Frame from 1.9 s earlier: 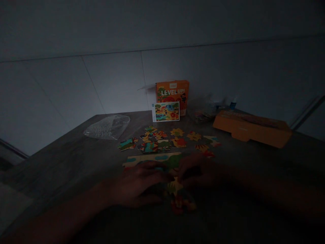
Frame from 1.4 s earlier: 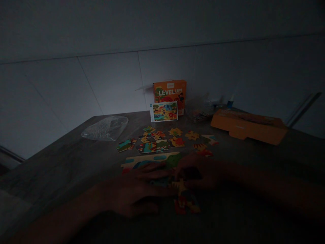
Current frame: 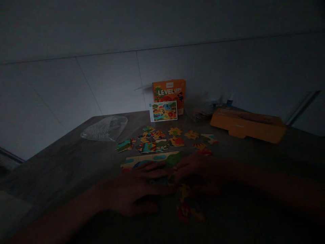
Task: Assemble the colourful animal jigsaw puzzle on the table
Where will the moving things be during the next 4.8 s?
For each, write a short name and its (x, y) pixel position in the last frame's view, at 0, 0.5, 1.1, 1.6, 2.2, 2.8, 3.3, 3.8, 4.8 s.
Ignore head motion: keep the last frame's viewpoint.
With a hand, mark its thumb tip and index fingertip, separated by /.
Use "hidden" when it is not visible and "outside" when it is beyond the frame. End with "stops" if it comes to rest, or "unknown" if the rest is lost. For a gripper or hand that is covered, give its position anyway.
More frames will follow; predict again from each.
left hand: (156, 213)/(180, 190) (156, 213)/(181, 193) (156, 213)/(180, 194) (155, 213)/(181, 195) (155, 214)/(181, 194) (154, 209)/(170, 200) (153, 203)/(169, 199) (154, 197)/(164, 204) (154, 198)/(163, 202)
right hand: (188, 195)/(175, 188) (187, 198)/(174, 187) (187, 199)/(174, 185) (187, 201)/(174, 185) (187, 198)/(186, 192) (188, 196)/(193, 195) (189, 195)/(198, 191) (189, 195)/(199, 190) (185, 194)/(193, 194)

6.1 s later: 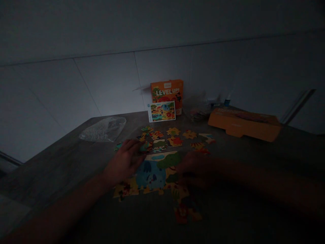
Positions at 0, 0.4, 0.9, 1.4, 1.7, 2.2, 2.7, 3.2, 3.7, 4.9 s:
turquoise and green crocodile puzzle piece: (145, 147) (145, 147) (145, 148) (145, 148) (144, 148) (145, 147) (146, 149) (156, 165) (155, 165) (159, 172)
left hand: (145, 155)/(148, 146) (145, 154)/(145, 147) (140, 151)/(146, 149) (137, 152)/(144, 147) (136, 151)/(142, 147) (140, 152)/(140, 155) (146, 155)/(144, 146) (150, 168)/(161, 154) (150, 172)/(159, 155) (156, 182)/(162, 163)
right hand: (180, 185)/(187, 183) (179, 183)/(187, 179) (179, 182)/(187, 178) (179, 182)/(186, 178) (179, 181)/(185, 178) (179, 181)/(185, 178) (178, 179)/(182, 179) (176, 169)/(163, 158) (175, 169)/(162, 161) (177, 180)/(166, 173)

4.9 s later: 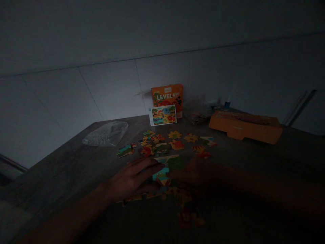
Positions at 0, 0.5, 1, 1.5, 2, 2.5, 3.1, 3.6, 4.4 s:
left hand: (159, 186)/(164, 167) (157, 185)/(162, 167) (157, 183)/(163, 169) (157, 185)/(163, 170) (156, 185)/(163, 161) (157, 192)/(165, 168) (161, 198)/(169, 171) (156, 185)/(165, 178) (157, 183)/(160, 164)
right hand: (180, 184)/(168, 178) (178, 177)/(170, 175) (177, 175)/(171, 174) (177, 173)/(169, 173) (177, 176)/(171, 175) (179, 175)/(173, 174) (178, 180)/(173, 179) (178, 175)/(170, 173) (179, 178)/(170, 174)

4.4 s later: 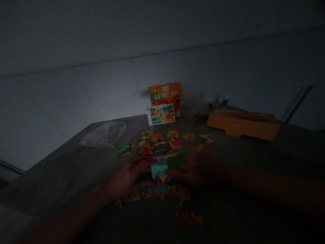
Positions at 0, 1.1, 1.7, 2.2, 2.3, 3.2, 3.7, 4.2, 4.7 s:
left hand: (155, 183)/(159, 163) (154, 186)/(157, 164) (156, 183)/(162, 160) (156, 184)/(160, 160) (156, 184)/(160, 160) (150, 180)/(152, 164) (152, 192)/(160, 170) (153, 187)/(161, 167) (151, 183)/(159, 166)

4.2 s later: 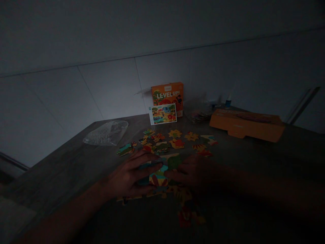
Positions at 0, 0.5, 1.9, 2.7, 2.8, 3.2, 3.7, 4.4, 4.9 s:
turquoise and green crocodile puzzle piece: (158, 176) (158, 175) (142, 154) (116, 164) (115, 166) (116, 166) (120, 167) (127, 164) (146, 179)
left hand: (155, 186)/(163, 167) (153, 182)/(161, 166) (142, 161)/(148, 148) (117, 173)/(123, 167) (120, 175)/(122, 170) (123, 176)/(122, 173) (120, 179)/(126, 166) (131, 166)/(139, 168) (152, 194)/(157, 168)
right hand: (176, 178)/(167, 175) (177, 180)/(164, 172) (179, 180)/(176, 175) stops

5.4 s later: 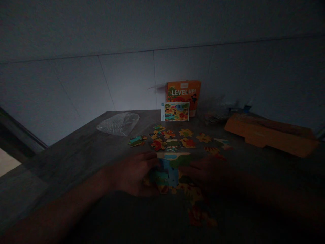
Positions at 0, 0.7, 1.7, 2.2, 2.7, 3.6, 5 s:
turquoise and green crocodile puzzle piece: (159, 180) (178, 206) (173, 216) (153, 206) (152, 207) (154, 206) (160, 177)
left hand: (157, 195)/(161, 172) (176, 234)/(178, 194) (164, 240)/(175, 203) (146, 224)/(152, 193) (146, 229)/(151, 193) (145, 229)/(158, 190) (156, 188)/(166, 170)

